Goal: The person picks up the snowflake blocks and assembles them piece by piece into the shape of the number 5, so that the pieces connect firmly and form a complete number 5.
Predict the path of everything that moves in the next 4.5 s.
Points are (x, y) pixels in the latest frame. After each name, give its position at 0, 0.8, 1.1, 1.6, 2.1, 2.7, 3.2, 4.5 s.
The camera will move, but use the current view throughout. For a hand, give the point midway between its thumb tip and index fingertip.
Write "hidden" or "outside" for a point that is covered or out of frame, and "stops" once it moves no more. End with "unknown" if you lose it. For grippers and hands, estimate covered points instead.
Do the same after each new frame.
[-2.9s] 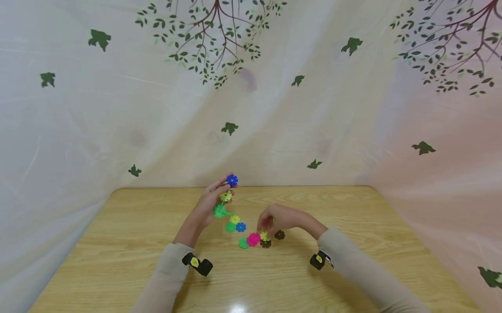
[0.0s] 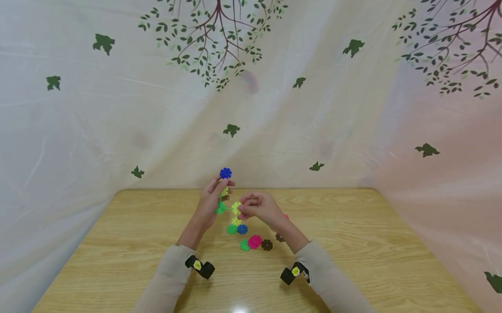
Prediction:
multicolored snowflake block assembly: (224, 192) (225, 186) (226, 184) stops
yellow snowflake block: (237, 209) (241, 202) (243, 200) (246, 197) (248, 198) (244, 200) stops
left hand: (229, 178) (230, 185) (233, 186) (240, 195) stops
right hand: (239, 206) (244, 200) (245, 198) (248, 195) (251, 195) (247, 196) (247, 199) (256, 239)

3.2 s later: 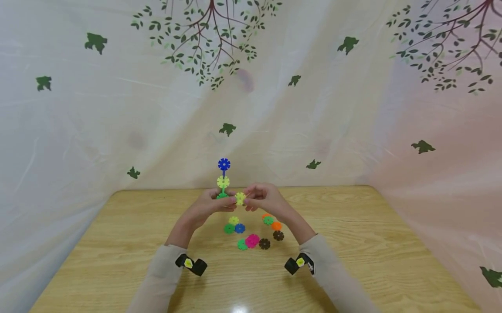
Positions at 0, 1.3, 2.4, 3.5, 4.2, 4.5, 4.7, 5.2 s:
pink snowflake block: (253, 240) (252, 239) (254, 197) (249, 193) (247, 194) (249, 194) (248, 194) (245, 197)
right hand: (244, 199) (253, 239) (255, 198) (251, 194) (248, 194) (248, 195) (249, 197) (245, 198)

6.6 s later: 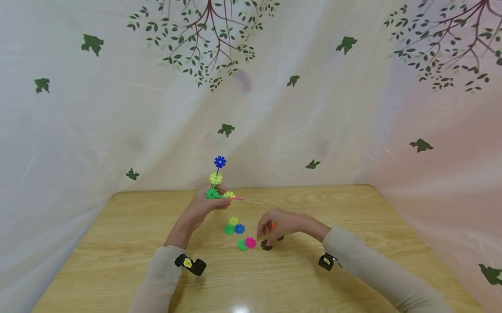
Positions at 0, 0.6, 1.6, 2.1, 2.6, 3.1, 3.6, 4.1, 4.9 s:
pink snowflake block: (238, 199) (240, 200) (242, 190) (243, 190) (242, 190) (242, 189) (240, 191) (241, 192) (243, 194)
brown snowflake block: (266, 245) (266, 244) (260, 207) (254, 189) (252, 190) (251, 190) stops
left hand: (231, 197) (233, 198) (235, 189) (234, 190) (234, 190) (236, 190) (239, 190) stops
right hand: (264, 241) (266, 246) (259, 206) (255, 187) (253, 187) (252, 188) (250, 188) (251, 191) (252, 192)

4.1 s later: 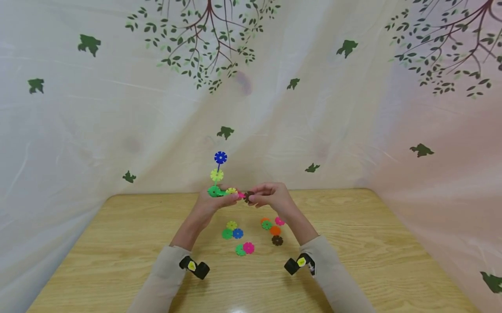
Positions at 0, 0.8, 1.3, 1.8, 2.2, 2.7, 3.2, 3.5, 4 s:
multicolored snowflake block assembly: (218, 178) (221, 179) (220, 176) (227, 171) (232, 170) (233, 172) (237, 178) (240, 180) (243, 181)
brown snowflake block: (249, 197) (250, 198) (246, 197) (244, 197) (241, 199) (237, 202) (234, 206) stops
left hand: (238, 193) (241, 193) (236, 190) (234, 185) (234, 183) (233, 182) (234, 187) stops
right hand: (250, 195) (251, 196) (250, 195) (247, 198) (244, 202) (244, 208) (249, 236) (250, 243) (248, 247)

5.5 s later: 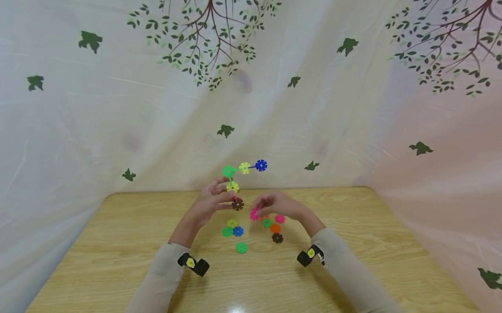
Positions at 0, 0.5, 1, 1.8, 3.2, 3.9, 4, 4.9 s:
yellow snowflake block: (232, 187) (230, 185) (226, 181) (227, 178) (224, 180) (224, 181) (224, 181) (229, 185)
pink snowflake block: (235, 197) (233, 194) (229, 189) (226, 187) (224, 189) (224, 191) (224, 191) (233, 193)
brown snowflake block: (238, 204) (236, 201) (231, 197) (225, 196) (223, 198) (222, 199) (222, 200) (236, 202)
pink snowflake block: (255, 214) (248, 197) (242, 192) (236, 195) (234, 197) (234, 198) (234, 198) (246, 196)
left hand: (234, 186) (230, 183) (226, 179) (228, 176) (226, 177) (225, 178) (225, 178) (239, 187)
right hand: (255, 212) (249, 196) (245, 192) (238, 195) (237, 198) (236, 199) (235, 200) (245, 198)

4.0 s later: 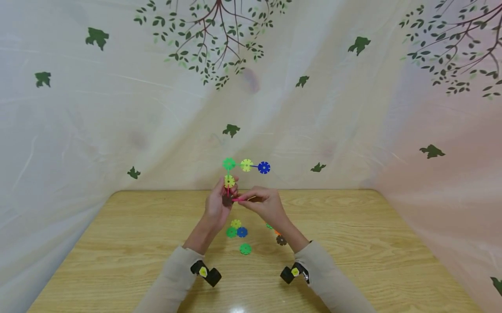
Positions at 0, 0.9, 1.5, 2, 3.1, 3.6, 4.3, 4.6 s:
pink snowflake block: (229, 191) (239, 194) (240, 195) (235, 195) (235, 197) (234, 196) (233, 195) (231, 193)
brown snowflake block: (227, 200) (241, 203) (243, 204) (237, 204) (237, 206) (236, 206) (235, 204) (234, 202)
pink snowflake block: (239, 199) (251, 197) (251, 199) (245, 201) (245, 203) (245, 203) (243, 201) (242, 198)
brown snowflake block: (282, 240) (282, 240) (282, 240) (282, 240) (282, 240) (282, 242) (259, 199) (253, 191)
left hand: (230, 178) (244, 188) (246, 195) (242, 195) (242, 197) (242, 197) (239, 195) (238, 193)
right hand: (240, 200) (250, 199) (253, 199) (266, 217) (283, 242) (281, 239) (261, 199) (255, 190)

